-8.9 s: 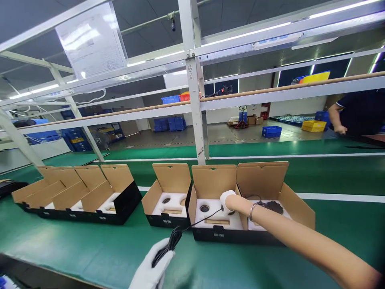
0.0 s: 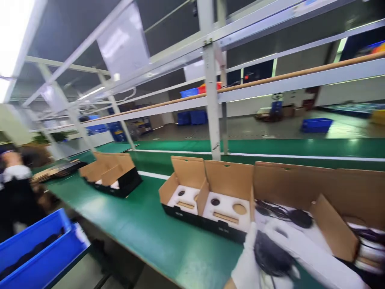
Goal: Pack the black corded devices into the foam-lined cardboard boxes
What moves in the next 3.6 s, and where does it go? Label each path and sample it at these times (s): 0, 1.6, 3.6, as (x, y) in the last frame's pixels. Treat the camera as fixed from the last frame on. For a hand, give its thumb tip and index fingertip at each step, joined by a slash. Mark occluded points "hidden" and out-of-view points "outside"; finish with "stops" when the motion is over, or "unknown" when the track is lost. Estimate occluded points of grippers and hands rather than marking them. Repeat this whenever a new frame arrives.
black round corded device: (273, 254) (324, 274) (239, 206)
left hand: (271, 235)/(291, 258) (259, 257)/(257, 225) (177, 221)/(176, 217)
right hand: (262, 226)/(270, 238) outside/(312, 242) (241, 214)/(239, 205)

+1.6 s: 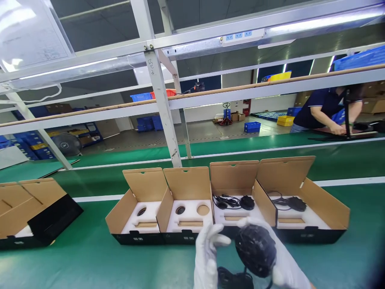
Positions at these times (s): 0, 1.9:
black round corded device: (255, 250) (198, 210)
left hand: (209, 261)/(209, 226) (125, 257)/(126, 250)
right hand: (277, 285)/(248, 224) (202, 216)/(200, 208)

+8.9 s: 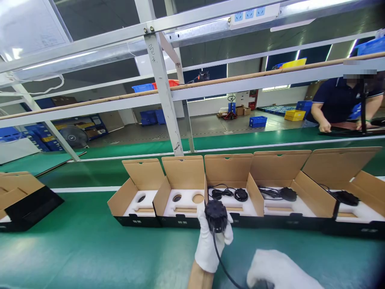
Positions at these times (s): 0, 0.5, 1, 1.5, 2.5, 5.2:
black round corded device: (216, 216) (247, 239) (250, 242) (241, 245) (287, 250) (187, 202)
left hand: (201, 210)/(228, 216) (223, 216)/(261, 253) (228, 217)/(263, 250) (218, 220)/(243, 228) outside/(218, 225) (157, 160)/(165, 166)
right hand: (250, 266)/(257, 275) (242, 217)/(248, 225) (243, 215)/(250, 226) (260, 224)/(256, 229) (301, 235)/(256, 221) (169, 176)/(168, 170)

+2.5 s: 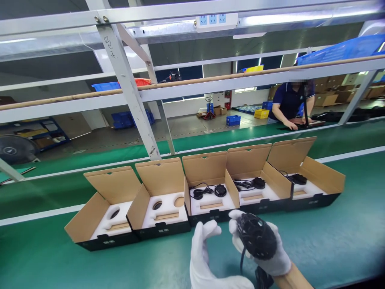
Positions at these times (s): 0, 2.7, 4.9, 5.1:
black round corded device: (256, 236) (164, 210) (165, 199) (165, 201)
left hand: (248, 287)/(196, 227) (125, 169)/(137, 174) (166, 212)/(163, 208) (159, 204)/(156, 199)
right hand: (265, 221)/(230, 215) (143, 184)/(142, 178) (157, 195)/(162, 192) (157, 195)/(161, 196)

